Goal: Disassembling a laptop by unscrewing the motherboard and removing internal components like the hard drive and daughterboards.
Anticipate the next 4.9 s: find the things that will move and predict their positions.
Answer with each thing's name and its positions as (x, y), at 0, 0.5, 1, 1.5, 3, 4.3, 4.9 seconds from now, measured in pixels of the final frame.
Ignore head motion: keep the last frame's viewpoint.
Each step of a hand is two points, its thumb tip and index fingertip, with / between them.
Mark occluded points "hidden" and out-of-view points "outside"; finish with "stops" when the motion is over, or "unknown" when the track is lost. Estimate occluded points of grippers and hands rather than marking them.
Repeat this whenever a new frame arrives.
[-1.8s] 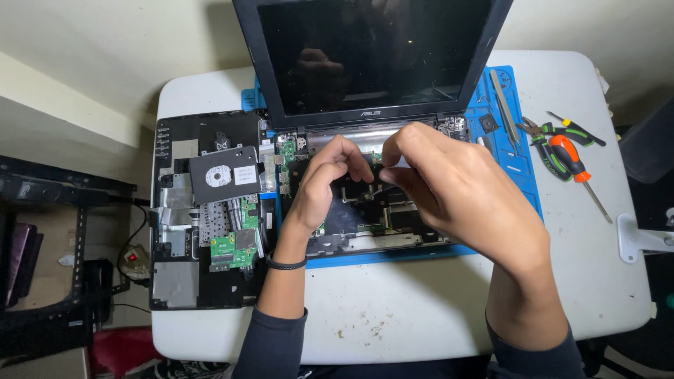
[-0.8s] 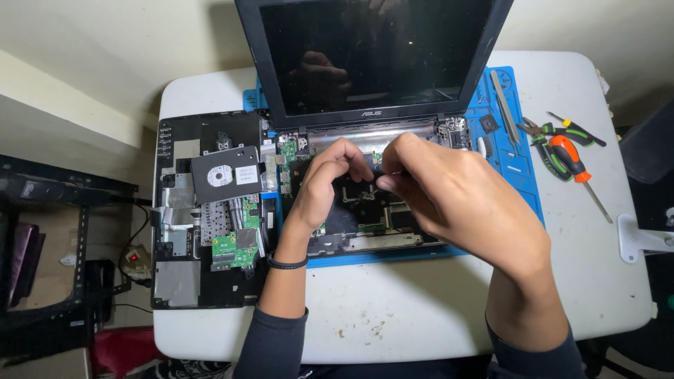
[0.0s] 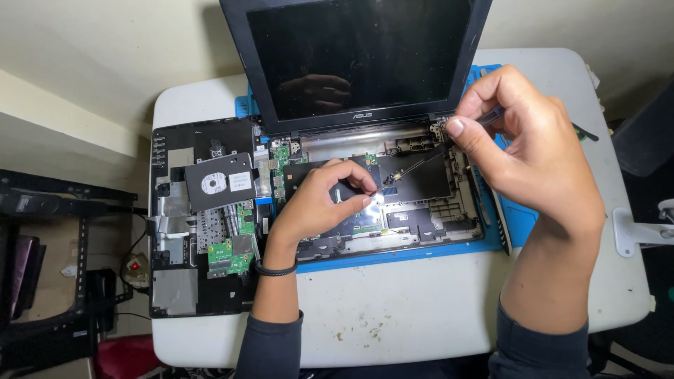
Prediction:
black precision screwdriver with blue cap: (444, 148) (441, 135) (431, 137) (424, 136) (355, 199) (355, 210) (342, 195)
left hand: (371, 198)/(374, 193) (361, 172)/(357, 172) (363, 165)/(352, 163) (381, 178)/(370, 178) (303, 141)/(330, 150) (345, 187)/(347, 201) (341, 211)/(355, 219)
right hand: (454, 123)/(468, 122) (462, 102)/(481, 108) (445, 97)/(474, 95) (431, 99)/(460, 99) (347, 194)/(353, 194) (344, 225)/(344, 217) (328, 206)/(324, 187)

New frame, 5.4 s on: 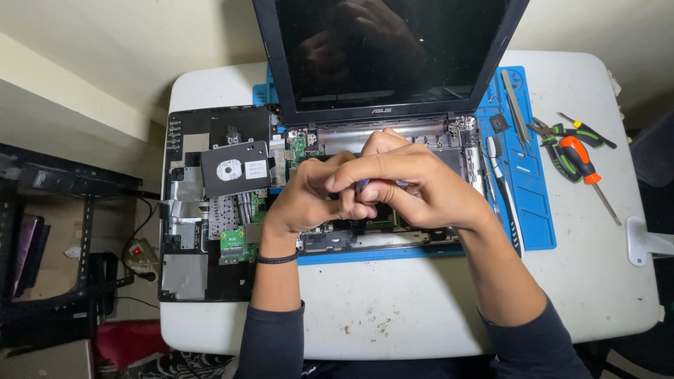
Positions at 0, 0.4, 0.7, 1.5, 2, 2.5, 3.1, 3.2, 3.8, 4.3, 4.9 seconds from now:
black precision screwdriver with blue cap: (360, 192) (363, 189) (358, 185) (363, 182) (370, 183) (381, 173) (413, 158) (424, 151) (453, 123) (417, 136) (423, 132)
left hand: (369, 213)/(350, 214) (363, 201)/(355, 204) (372, 199)/(355, 194) (371, 190)/(356, 190) (367, 190)/(370, 188) (380, 198)/(367, 185) (350, 181)/(364, 185) (350, 186)/(368, 185) (364, 170)/(374, 161) (374, 166)/(385, 140) (373, 170)/(384, 133)
right hand: (361, 189)/(336, 185) (364, 187)/(335, 167) (353, 185)/(334, 158) (355, 173)/(339, 143) (369, 169)/(345, 153) (365, 183)/(376, 160) (422, 137)/(425, 124) (438, 122)/(447, 111) (476, 90)/(488, 82) (424, 98)/(441, 103) (426, 93)/(445, 97)

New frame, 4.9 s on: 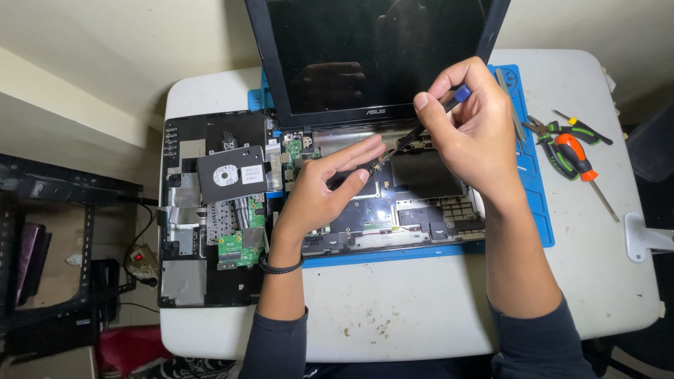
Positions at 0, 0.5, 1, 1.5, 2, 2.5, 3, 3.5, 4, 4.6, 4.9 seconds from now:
black precision screwdriver with blue cap: (415, 134) (388, 141) (363, 161) (405, 127) (370, 108) (361, 103) (358, 106) (281, 96) (300, 103) (416, 134) (396, 134)
black motherboard shield sheet: (361, 197) (361, 197) (361, 197) (361, 197) (361, 197) (354, 192) (355, 190) (350, 187) (417, 168) (394, 167) (394, 167)
left hand: (367, 173)/(377, 135) (313, 143)/(342, 126) (313, 143)/(345, 135) (364, 170)/(372, 140) (340, 146)/(350, 139) (331, 145)/(345, 137) (323, 141)/(340, 137) (282, 139)/(299, 130) (294, 143)/(308, 135) (359, 157)/(373, 150) (301, 139)/(309, 110)
right hand: (418, 94)/(436, 99) (400, 114)/(405, 126) (366, 144)/(373, 150) (424, 94)/(429, 110) (402, 154)/(403, 159) (389, 173)/(393, 168) (385, 171)/(389, 157) (389, 164)/(380, 142) (463, 143)/(453, 131) (449, 118)/(438, 98) (424, 119)/(412, 119)

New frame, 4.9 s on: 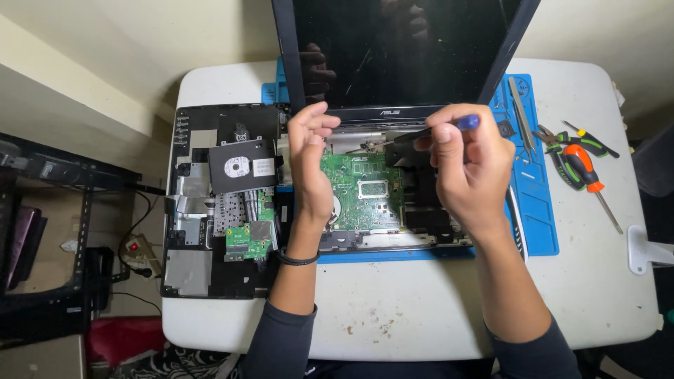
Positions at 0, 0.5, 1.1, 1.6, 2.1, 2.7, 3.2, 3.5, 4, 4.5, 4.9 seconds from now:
black precision screwdriver with blue cap: (416, 135) (373, 133) (369, 134) (391, 138) (403, 168) (423, 181) (430, 179) (427, 182) (403, 167) (409, 141) (374, 129)
left hand: (320, 135)/(327, 107) (326, 155)/(333, 159) (309, 149)/(316, 148) (367, 151)/(375, 149) (386, 177)/(393, 172) (385, 189)/(375, 193) (386, 191)/(378, 190) (388, 190)/(381, 186) (385, 172)/(393, 169) (337, 157)/(347, 115) (313, 142)/(337, 120)
right hand: (446, 122)/(433, 121) (399, 118)/(388, 120) (387, 119)/(380, 123) (409, 111)/(402, 121) (402, 149)/(405, 149) (331, 151)/(332, 142) (330, 142)/(330, 147) (329, 138)/(334, 141) (407, 138)/(415, 147) (416, 114)/(421, 123) (381, 120)/(384, 120)

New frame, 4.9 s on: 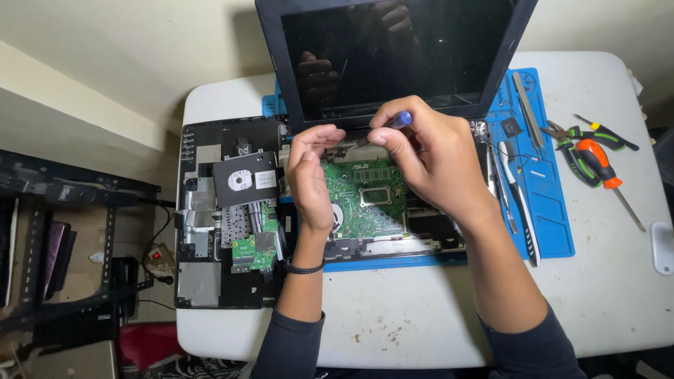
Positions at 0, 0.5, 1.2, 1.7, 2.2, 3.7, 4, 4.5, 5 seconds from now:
black precision screwdriver with blue cap: (366, 139) (362, 139) (357, 143) (347, 148) (349, 149) (331, 131) (324, 138) (333, 138) (344, 137)
left hand: (309, 154)/(333, 130) (324, 149)/(341, 134) (328, 148)/(346, 140) (326, 149)/(348, 139) (319, 151)/(343, 139) (335, 143)/(334, 141) (329, 142)/(332, 136) (343, 137)/(337, 137) (385, 203)/(377, 207)
right hand: (373, 130)/(377, 129) (367, 134)/(371, 131) (363, 140)/(367, 136) (348, 149)/(353, 145) (351, 145)/(356, 144) (328, 118)/(317, 110) (360, 146)/(303, 119) (336, 114)/(325, 103) (351, 111)/(355, 115)

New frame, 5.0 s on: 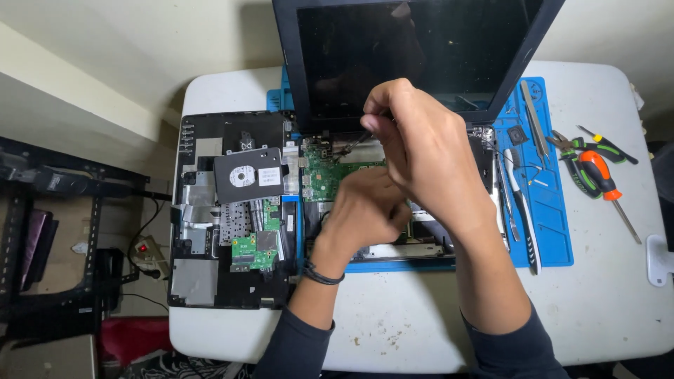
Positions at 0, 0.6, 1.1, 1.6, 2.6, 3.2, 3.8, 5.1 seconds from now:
black precision screwdriver with blue cap: (363, 138) (376, 138) (383, 139) (378, 143) (388, 145) (390, 144) (392, 145) (375, 157)
left hand: (394, 206)/(386, 210) (422, 207)/(421, 202) (422, 205)/(427, 197) (421, 206)/(424, 200) (413, 199)/(411, 201) (412, 199)/(411, 198) (411, 199)/(414, 200) (413, 193)/(414, 195)
right hand: (373, 111)/(377, 116) (408, 135)/(385, 136) (386, 133)/(395, 129) (382, 130)/(404, 125) (411, 141)/(392, 136) (406, 135)/(401, 138) (426, 144)/(412, 151) (436, 174)/(397, 171)

